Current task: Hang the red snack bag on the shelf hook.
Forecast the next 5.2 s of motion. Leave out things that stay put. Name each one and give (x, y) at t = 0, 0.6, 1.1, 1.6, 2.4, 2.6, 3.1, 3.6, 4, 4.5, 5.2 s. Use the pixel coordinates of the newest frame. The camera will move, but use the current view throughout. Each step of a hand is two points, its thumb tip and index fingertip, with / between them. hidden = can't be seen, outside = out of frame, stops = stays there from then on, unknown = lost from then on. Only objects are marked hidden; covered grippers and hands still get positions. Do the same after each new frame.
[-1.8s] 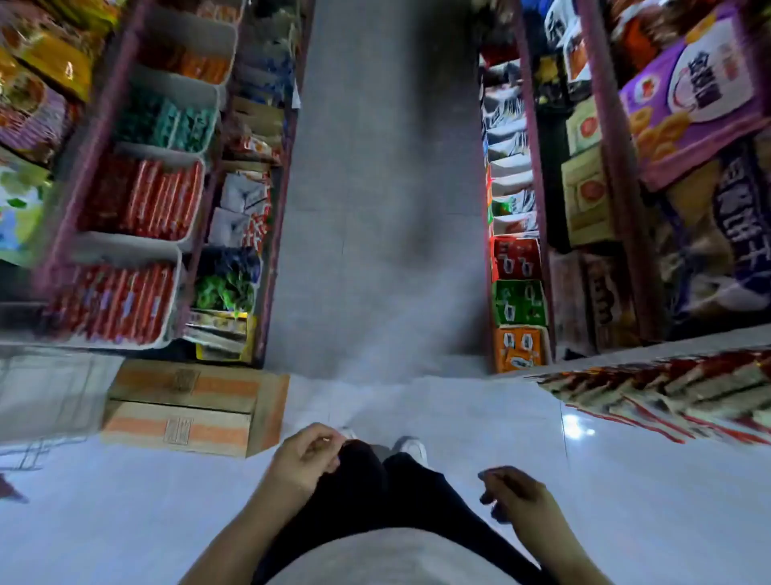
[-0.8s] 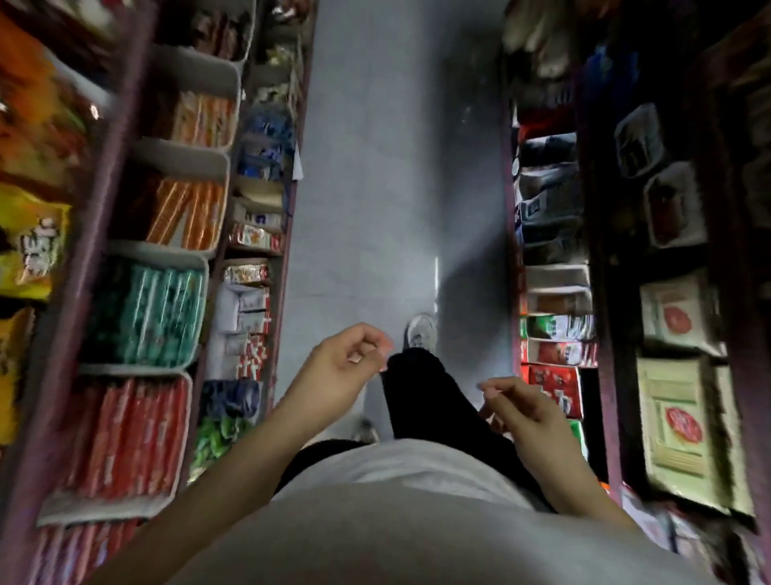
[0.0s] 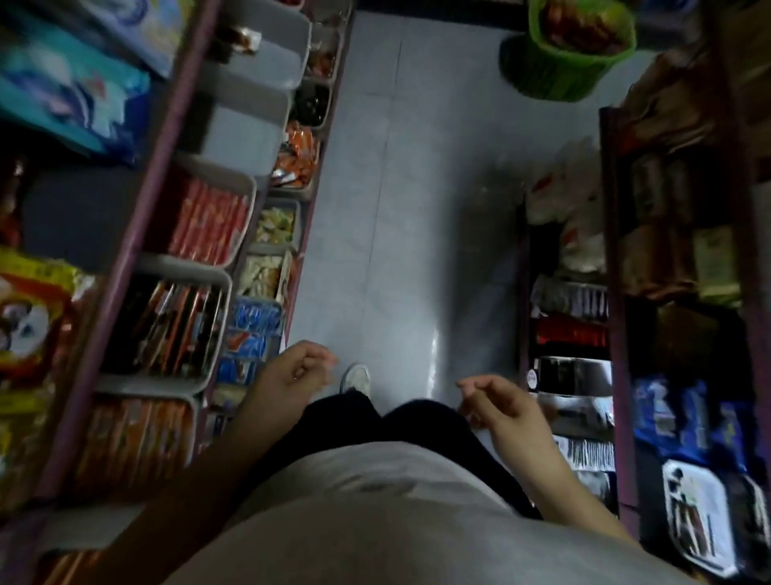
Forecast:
red crown-top snack bag: hidden (554, 20) (554, 20) (554, 20) (551, 20) (555, 10) outside outside outside outside outside
red crown-top snack bag: hidden (567, 20) (567, 20) (567, 20) (565, 18) (568, 10) outside outside outside outside outside
left hand: (325, 364)/(337, 364) (427, 37)/(439, 23) outside outside (556, 13)/(550, 10) outside outside outside outside outside outside
right hand: (463, 386)/(456, 390) (532, 51)/(524, 48) outside outside (558, 13)/(567, 17) (567, 7)/(568, 9) outside outside outside outside outside

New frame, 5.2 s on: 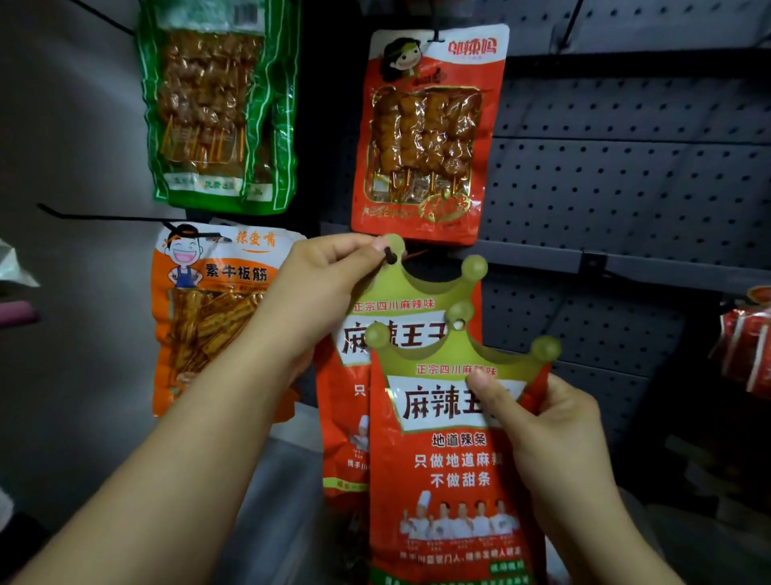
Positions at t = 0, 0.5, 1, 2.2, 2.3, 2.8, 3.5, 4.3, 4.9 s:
red crown-top snack bag: (379, 350) (400, 326) (413, 305) (430, 267) (430, 267) (430, 267) hidden hidden hidden
red crown-top snack bag: (458, 458) (453, 408) (460, 386) (404, 382) (404, 377) (398, 365) (422, 324) (424, 322) hidden
left hand: (381, 240)/(405, 248) (390, 295)/(392, 297) (400, 280)/(391, 272) (392, 223)/(409, 240) (389, 224)/(403, 240) (391, 258)/(389, 241) (395, 288)/(389, 289) (382, 351)/(372, 341) outside
right hand: (470, 384)/(471, 394) (469, 331)/(472, 347) (479, 317)/(485, 325) (450, 305)/(426, 315) (446, 305)/(424, 313) (438, 327)/(428, 333) (459, 302)/(463, 322) (457, 382)/(467, 387) outside

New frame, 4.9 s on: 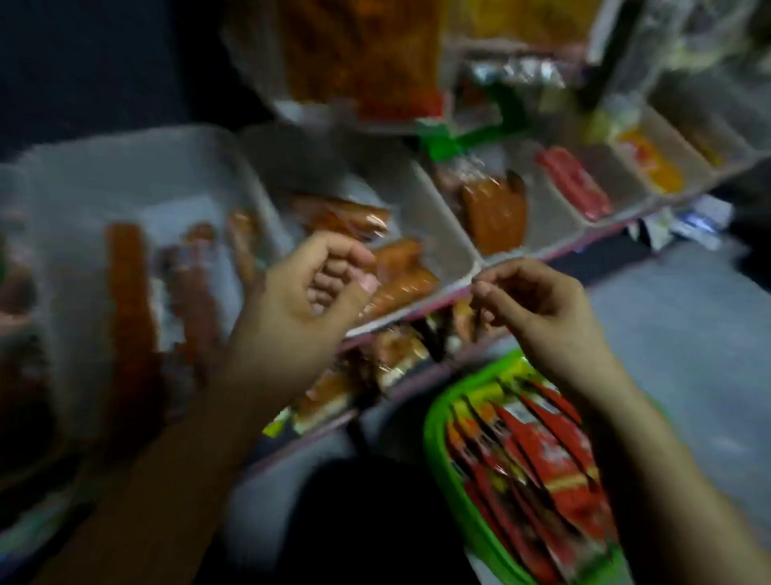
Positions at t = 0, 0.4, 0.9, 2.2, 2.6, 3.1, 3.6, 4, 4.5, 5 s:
red crown-top snack bag: hidden (544, 445) (548, 452) (470, 335) outside hidden hidden hidden hidden hidden
red crown-top snack bag: (566, 422) (566, 422) (660, 419) (549, 365) (255, 293) outside outside outside outside outside
left hand: (380, 282)/(381, 271) (484, 426)/(495, 423) (516, 421)/(507, 422) (454, 306)/(463, 305) outside unknown
right hand: (470, 288)/(472, 293) (571, 439)/(575, 430) (569, 421)/(574, 422) (513, 309)/(511, 310) (190, 144)/(195, 162) unknown

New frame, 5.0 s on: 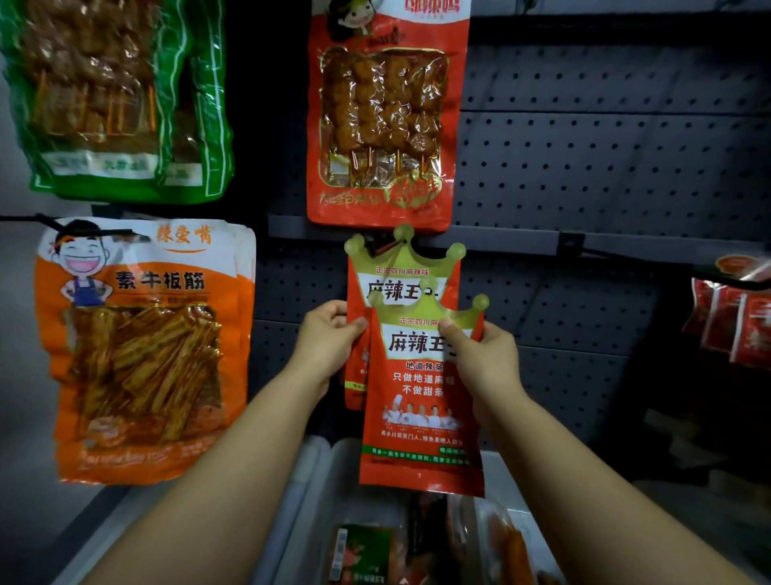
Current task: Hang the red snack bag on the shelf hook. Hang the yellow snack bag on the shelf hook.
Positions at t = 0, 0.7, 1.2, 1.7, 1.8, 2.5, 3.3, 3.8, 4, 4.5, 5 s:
red crown-top snack bag: (392, 302) (418, 259) (418, 259) (418, 259) (418, 259) hidden hidden hidden hidden hidden hidden
red crown-top snack bag: (422, 392) (407, 405) (394, 409) (389, 394) (382, 379) (401, 327) (395, 321) hidden hidden hidden hidden
left hand: (365, 317)/(367, 314) (396, 290)/(400, 290) (365, 194)/(374, 193) (352, 252)/(348, 231) (351, 285)/(324, 253) (375, 298)/(360, 305) (348, 392)/(326, 382) outside outside outside outside
right hand: (443, 317)/(441, 330) (409, 328)/(407, 315) (436, 311)/(416, 315) (420, 312)/(410, 320) (419, 312)/(412, 321) (437, 291)/(450, 318) (430, 401)/(444, 410) outside unknown

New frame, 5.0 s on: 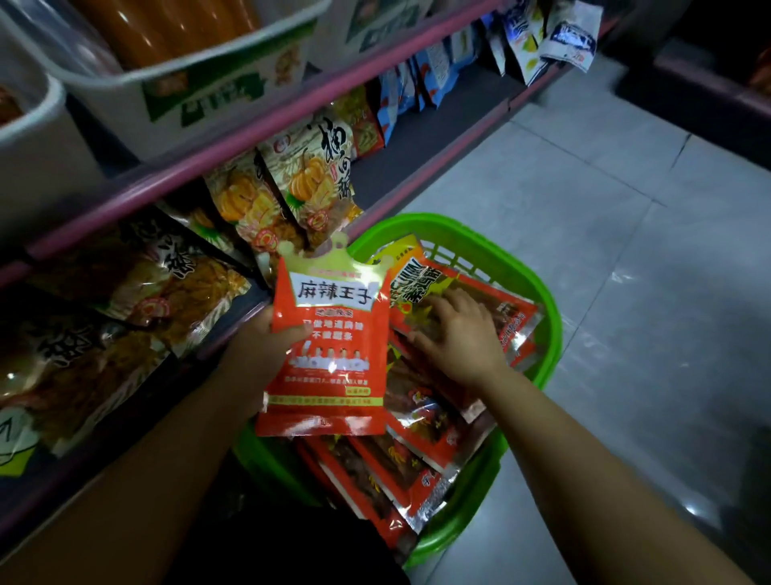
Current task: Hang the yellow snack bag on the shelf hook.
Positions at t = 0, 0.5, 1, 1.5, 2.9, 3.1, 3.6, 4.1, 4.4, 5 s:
red crown-top snack bag: (328, 344) (292, 350) (192, 335) hidden hidden hidden hidden hidden hidden hidden
yellow and orange snack bag: (464, 308) (409, 350) (383, 373) hidden hidden hidden hidden hidden hidden hidden
left hand: (310, 327)/(312, 315) (273, 309)/(272, 306) (169, 279)/(164, 276) unknown
right hand: (407, 330)/(424, 294) (374, 339)/(384, 305) (354, 315)/(360, 306) unknown

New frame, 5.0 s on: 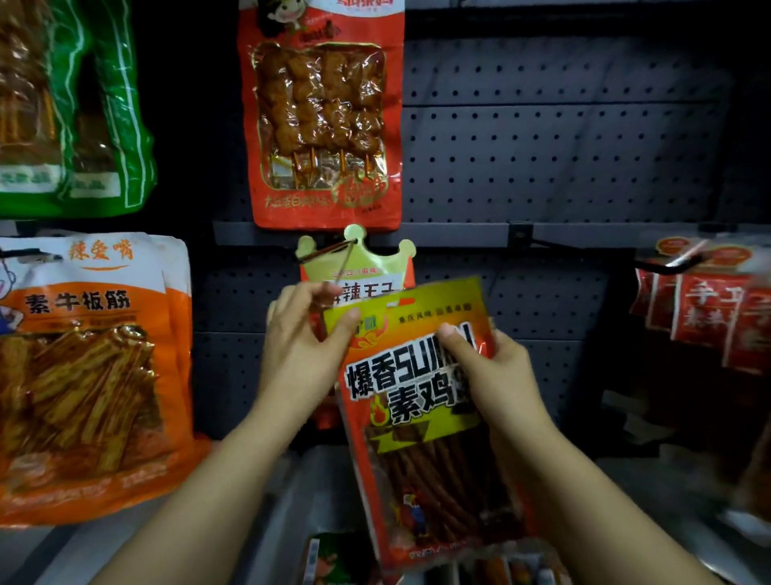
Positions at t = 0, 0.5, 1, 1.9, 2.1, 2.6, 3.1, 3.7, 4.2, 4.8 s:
yellow and orange snack bag: (428, 416) outside outside (533, 337) (523, 330) (517, 328) (543, 345) hidden hidden hidden
left hand: (357, 307)/(344, 292) (606, 328)/(590, 329) (630, 238)/(624, 247) (481, 296)/(465, 288) (477, 293)/(477, 290) (456, 373)/(452, 368) outside/(538, 572) unknown
right hand: (442, 325)/(440, 337) (738, 370)/(709, 366) (731, 253)/(730, 273) (567, 274)/(572, 287) (556, 266)/(565, 279) (546, 387)/(543, 399) outside unknown

